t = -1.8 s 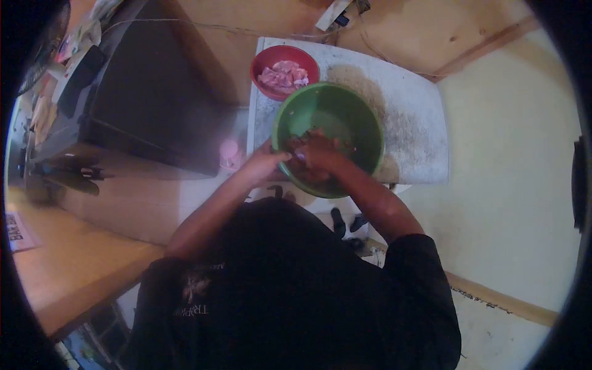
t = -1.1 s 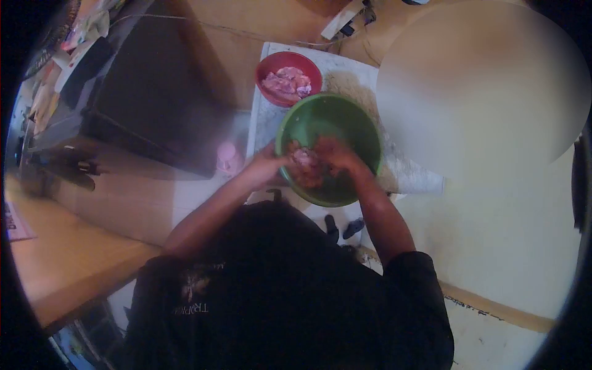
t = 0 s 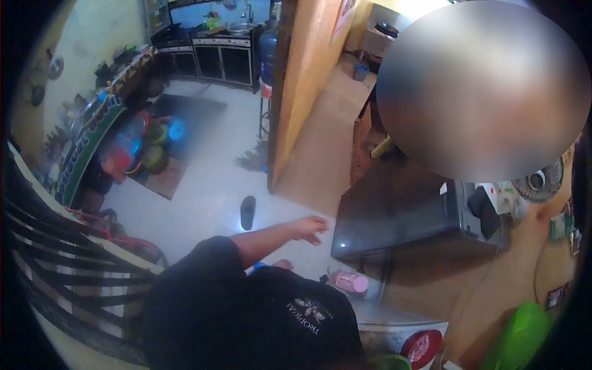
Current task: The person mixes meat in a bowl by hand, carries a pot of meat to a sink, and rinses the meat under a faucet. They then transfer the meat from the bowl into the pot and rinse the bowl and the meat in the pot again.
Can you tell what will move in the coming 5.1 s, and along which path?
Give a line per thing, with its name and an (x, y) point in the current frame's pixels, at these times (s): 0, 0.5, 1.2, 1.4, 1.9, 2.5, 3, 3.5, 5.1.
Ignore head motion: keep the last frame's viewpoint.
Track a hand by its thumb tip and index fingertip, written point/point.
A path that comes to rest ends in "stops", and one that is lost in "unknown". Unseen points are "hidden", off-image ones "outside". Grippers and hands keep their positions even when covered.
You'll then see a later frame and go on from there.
left hand: (327, 234)/(328, 224) (229, 245)/(227, 240) (223, 234)/(225, 227) (214, 225)/(222, 213) (213, 224)/(221, 214) (189, 216)/(195, 205) (168, 237)/(169, 224) (149, 196)/(148, 186) (224, 73)/(230, 73)
right hand: (384, 340)/(382, 339) (383, 326)/(381, 325) (376, 366)/(372, 364) outside/(366, 369) outside (378, 309)/(384, 310) (277, 176)/(283, 172) (270, 178)/(274, 178) (180, 167)/(183, 170)

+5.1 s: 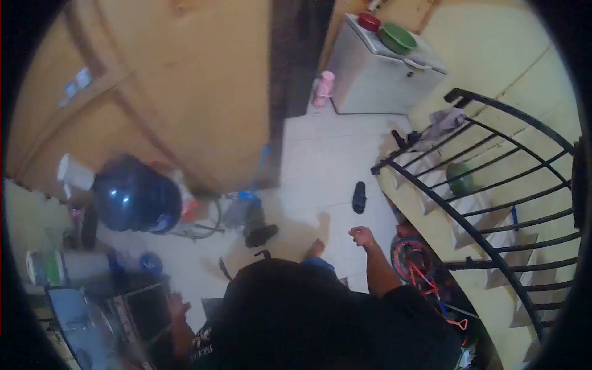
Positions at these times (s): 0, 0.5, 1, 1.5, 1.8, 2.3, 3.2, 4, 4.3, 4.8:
bunch of raw meat pieces: hidden hidden (405, 23) (394, 45) (394, 43) (397, 38) (397, 12) (391, 40) stops
left hand: (185, 295)/(178, 289) (266, 197)/(266, 190) (341, 65)/(337, 63) (397, 24)/(393, 25) (399, 34)/(395, 38) (397, 35)/(398, 41) (373, 22)/(376, 23) (375, 16)/(376, 14) (391, 22)/(394, 21) (391, 20)/(394, 17)
right hand: (350, 236)/(349, 232) (413, 166)/(412, 166) (427, 48)/(426, 51) (397, 43)/(394, 44) (390, 43)/(387, 46) (399, 32)/(393, 33) (397, 10)/(395, 10) (394, 33)/(393, 37) (389, 42)/(385, 37) (384, 34)/(381, 36)

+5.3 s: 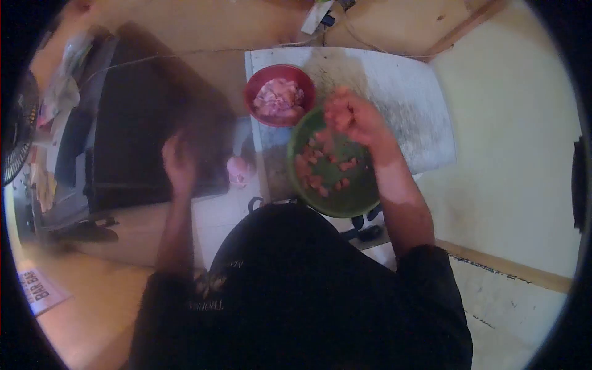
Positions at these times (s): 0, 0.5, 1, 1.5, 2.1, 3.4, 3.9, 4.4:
bunch of raw meat pieces: (340, 113) (321, 173) (328, 181) (314, 178) (328, 184) (309, 175) (337, 141) (281, 98)
left hand: (187, 143)/(184, 131) (235, 163)/(233, 149) (299, 144)/(296, 127) (300, 143)/(296, 127) (297, 143)/(291, 127) (297, 140)/(296, 128) (295, 142)/(293, 130) (294, 144)/(292, 133)
right hand: (337, 93)/(334, 96) (318, 110)/(320, 104) (306, 180)/(306, 178) (309, 149)/(304, 156) (285, 82)/(288, 82) (299, 150)/(297, 159) (341, 123)/(340, 133) (333, 115)/(331, 112)

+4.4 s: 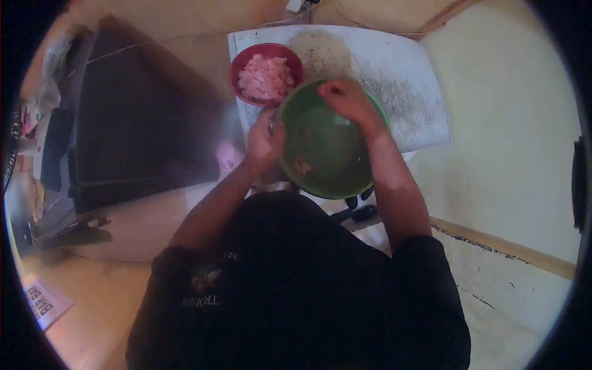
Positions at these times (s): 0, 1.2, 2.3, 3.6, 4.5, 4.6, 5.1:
green plastic basin: (333, 139) (337, 140) (339, 139) (340, 139) (291, 174) (253, 193) (158, 287)
left hand: (282, 124)/(279, 112) (285, 118)/(286, 107) (287, 118)/(287, 108) (286, 118)/(282, 108) (229, 169)/(228, 179) (195, 203)/(200, 209) (172, 325)/(176, 318)
right hand: (322, 91)/(320, 89) (324, 112)/(318, 116) (294, 159)/(293, 158) (350, 141)/(346, 139) (314, 90)/(313, 87) (275, 47)/(270, 40) (197, 129)/(189, 114)

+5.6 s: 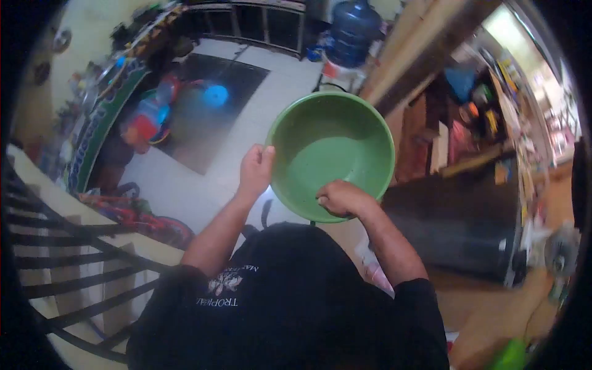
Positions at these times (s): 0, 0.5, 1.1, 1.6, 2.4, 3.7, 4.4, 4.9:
green plastic basin: (330, 156) (268, 63) outside outside outside outside outside outside
left hand: (272, 145)/(270, 156) (231, 66)/(234, 73) (228, 1)/(227, 6) outside outside outside outside outside
right hand: (327, 198)/(324, 196) (268, 87)/(270, 87) outside outside outside outside outside outside

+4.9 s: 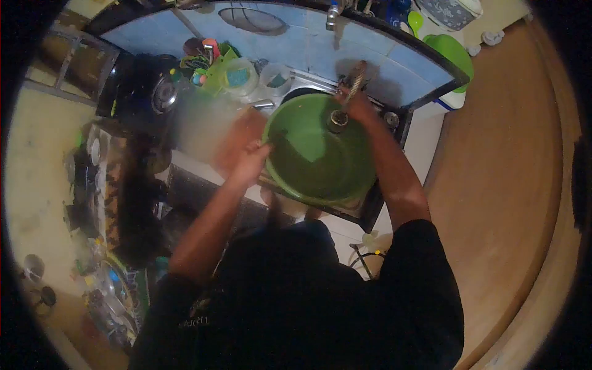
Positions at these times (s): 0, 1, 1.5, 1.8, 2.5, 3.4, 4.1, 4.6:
green plastic basin: (319, 148) (282, 123) (317, 125) (303, 111) (322, 127) (347, 140) (369, 137) (363, 124)
chrome tap handle: (333, 8) outside outside stops
left hand: (271, 143)/(278, 142) (194, 116)/(203, 110) (231, 116)/(245, 111) (235, 124)/(248, 114) (249, 123)/(264, 118) (302, 80)/(315, 80) (338, 53)/(332, 48) (306, 95)/(327, 94)
right hand: (335, 94)/(341, 89) outside (336, 89)/(327, 75) (309, 59)/(317, 54) (271, 111)/(280, 102) (385, 265)/(414, 214) (396, 234)/(413, 223) (342, 221)/(364, 220)

